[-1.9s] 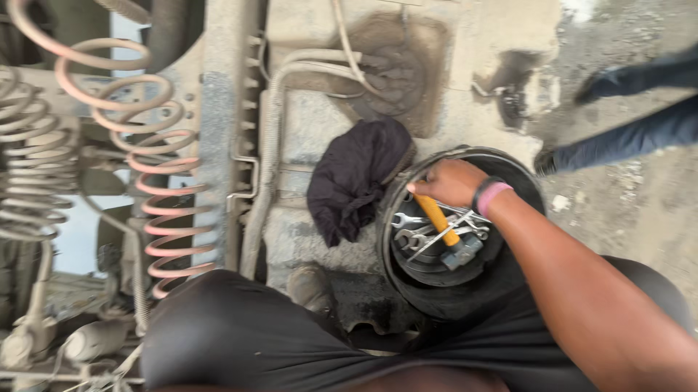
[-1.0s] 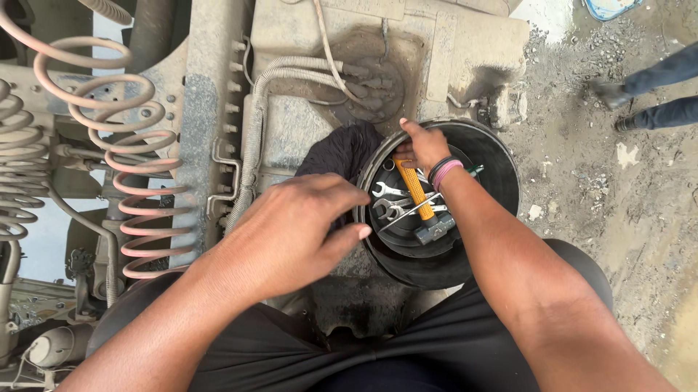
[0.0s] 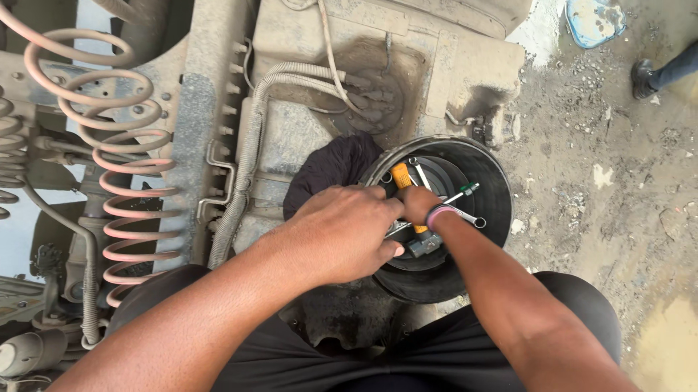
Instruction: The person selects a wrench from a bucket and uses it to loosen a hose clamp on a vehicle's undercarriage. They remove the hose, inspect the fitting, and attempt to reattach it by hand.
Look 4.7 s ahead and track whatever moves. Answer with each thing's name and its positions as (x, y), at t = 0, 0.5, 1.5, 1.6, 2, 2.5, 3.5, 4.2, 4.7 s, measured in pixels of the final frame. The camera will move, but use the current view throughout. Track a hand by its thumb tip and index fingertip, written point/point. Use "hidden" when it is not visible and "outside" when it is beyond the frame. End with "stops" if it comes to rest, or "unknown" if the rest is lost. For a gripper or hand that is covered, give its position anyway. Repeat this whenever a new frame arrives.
large steel open-end wrench: hidden hidden hidden (398, 187) (415, 151) (404, 129) (399, 124) (406, 125) (409, 128)
smaller shiny open-end wrench: hidden hidden hidden hidden hidden hidden (408, 220) (411, 214) (389, 225)
left hand: (396, 254)/(391, 214) (406, 254)/(399, 224) (396, 250)/(384, 213) (393, 240)/(375, 210) (401, 204)/(394, 203) (393, 173)/(384, 177) stops
right hand: (398, 210)/(402, 208) (385, 224)/(388, 219) (395, 200)/(390, 195) (402, 190)/(397, 186) (443, 141)/(423, 137) (383, 223)/(388, 224) (394, 177)/(393, 184) (402, 176)/(403, 179) (388, 187)/(386, 189)

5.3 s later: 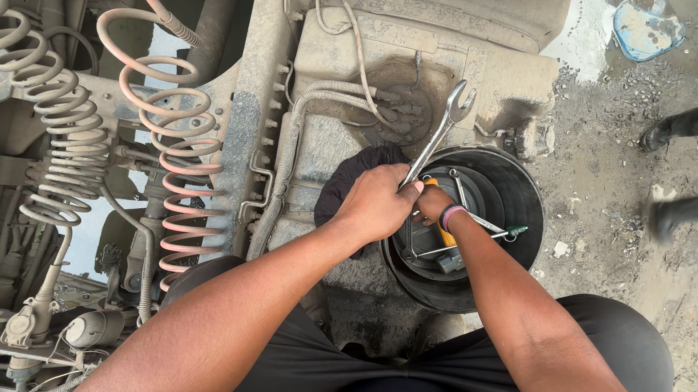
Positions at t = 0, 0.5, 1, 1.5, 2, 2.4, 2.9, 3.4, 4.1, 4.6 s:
large steel open-end wrench: (436, 138) (436, 138) (436, 140) (436, 140) (436, 139) (426, 130) (353, 90) (349, 76) outside (367, 118)
smaller shiny open-end wrench: (410, 233) (410, 233) (410, 233) (410, 233) (421, 216) (431, 185) (309, 118) (222, 76) outside outside
left hand: (419, 184)/(409, 194) (418, 185)/(407, 193) (419, 187)/(409, 196) (418, 185)/(409, 193) (420, 186)/(410, 194) (420, 175)/(415, 178) (375, 126)/(382, 136) (358, 107)/(357, 113) (169, 27)/outside outside
right hand: (412, 202)/(406, 203) (408, 197)/(405, 200) (403, 202)/(404, 204) (410, 218)/(406, 212) (424, 197)/(426, 199) (444, 147)/(443, 158) (381, 151)/(383, 139) (366, 158)/(361, 136) outside (355, 137)/(365, 146)

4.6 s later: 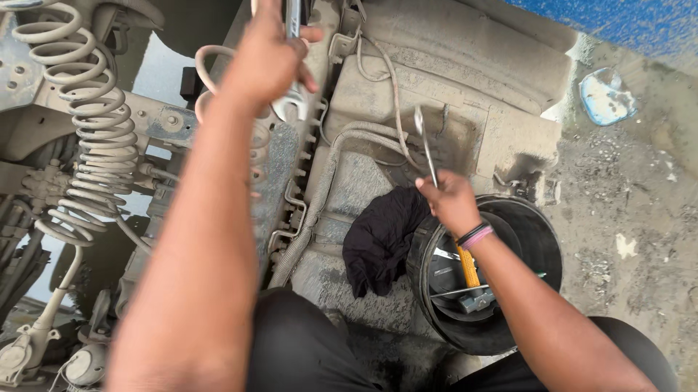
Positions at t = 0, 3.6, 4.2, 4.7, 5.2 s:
large steel open-end wrench: (430, 163) (471, 189) (459, 185) (484, 228) (669, 247)
smaller shiny open-end wrench: (293, 44) hidden hidden outside outside
right hand: (416, 179)/(423, 188) (454, 197)/(452, 206) (444, 194)/(443, 203) (470, 250)/(474, 266) (643, 269)/(631, 283)

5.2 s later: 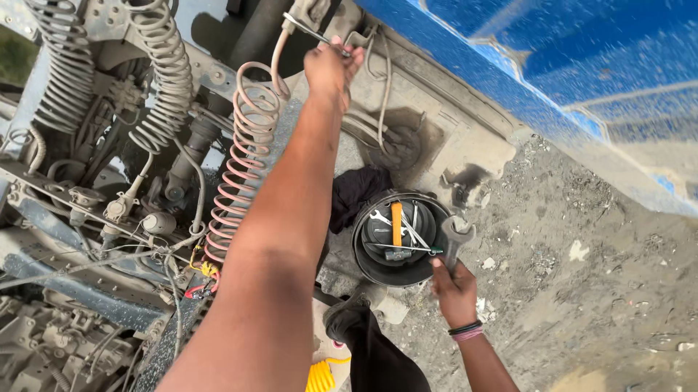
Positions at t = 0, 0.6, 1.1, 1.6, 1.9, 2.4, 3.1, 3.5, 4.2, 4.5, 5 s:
large steel open-end wrench: (453, 257) (449, 159) outside outside outside (295, 12) (286, 24) (286, 31) (281, 33) (276, 44) (283, 44)
smaller shiny open-end wrench: (316, 36) (352, 74) (361, 110) (363, 80) (356, 63) (360, 60) (354, 71) (352, 70) (338, 73) (334, 79) (287, 64)
left hand: (328, 38)/(338, 42) (386, 104)/(373, 103) (402, 114)/(389, 118) (403, 76)/(391, 84) (396, 59)/(388, 69) (393, 54)/(389, 54) (351, 69)/(366, 64) (351, 65)/(364, 56) (377, 67)/(349, 63) (383, 73)/(370, 71) (297, 43)/(291, 61)
right hand: (435, 263)/(433, 268) (428, 167)/(418, 167) outside outside (294, 5)/(288, 8) (292, 18)/(290, 24) (255, 0)/(263, 6) (258, 4)/(269, 15) (252, 5)/(263, 17) (245, 20)/(258, 30) (251, 23)/(263, 30)

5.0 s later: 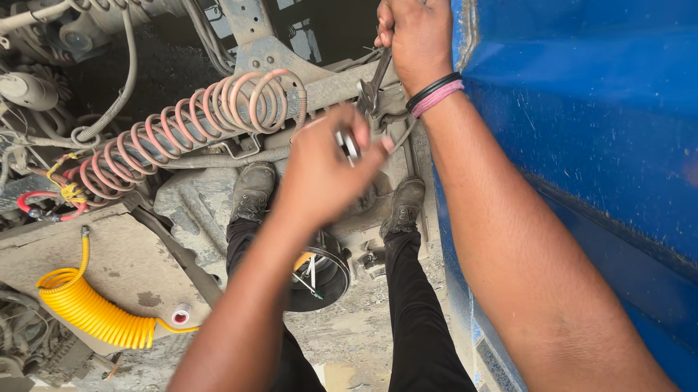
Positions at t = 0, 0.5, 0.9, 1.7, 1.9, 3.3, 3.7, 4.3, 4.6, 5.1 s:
large steel open-end wrench: (383, 63) (386, 56) (385, 48) (391, 5) (403, 6) (385, 26) (376, 62) (370, 68) (368, 70) (363, 77)
smaller shiny open-end wrench: (349, 139) (363, 69) (388, 83) hidden hidden (374, 44) (352, 58) (326, 91) (334, 116) (329, 102)
faded red coiled air hose: (191, 123) (191, 123) (191, 123) (191, 123) (191, 123) (191, 123) (189, 140) (185, 191) (172, 196) (157, 186)
left hand: (387, 143)/(357, 144) (392, 78)/(366, 85) (411, 109)/(384, 99) (401, 66)/(385, 9) (415, 65)/(409, 26) (382, 65)/(374, 59) (370, 36)/(367, 37) (326, 75)/(323, 89) (321, 107)/(326, 114) (325, 87)/(329, 96)
right hand: outside/(390, 19) outside/(391, 19) outside/(385, 18) (374, 32)/outside (368, 21)/outside outside/(386, 14) outside/(384, 15) outside/(377, 24) outside/(374, 23) (378, 6)/(370, 29)

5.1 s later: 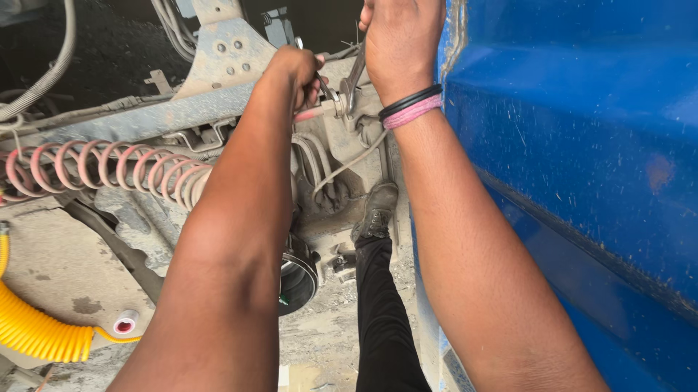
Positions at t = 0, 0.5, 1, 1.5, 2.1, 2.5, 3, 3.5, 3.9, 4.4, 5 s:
large steel open-end wrench: (358, 65) (359, 62) (360, 60) (355, 52) (358, 59) (357, 51) (368, 48) (422, 24) (392, 61) (366, 214) (370, 237)
smaller shiny open-end wrench: (321, 78) (309, 50) (353, 136) (348, 143) (310, 43) (269, 46) (304, 78) (294, 154) (325, 171) (346, 211) (359, 230)
faded red coiled air hose: (125, 167) (141, 173) (163, 165) (151, 160) (131, 170) (113, 110) (114, 110) (114, 110) (114, 110) (114, 110) (127, 122)
left hand: (317, 60)/(320, 71) (302, 19)/(296, 23) (352, 128)/(355, 116) (351, 153)/(361, 137) (309, 14)/(307, 32) (276, 32)/(283, 44) (334, 72)/(322, 64) (330, 138)/(322, 128) (342, 173)/(334, 169) (356, 211)/(358, 223) (437, 95)/(403, 76)

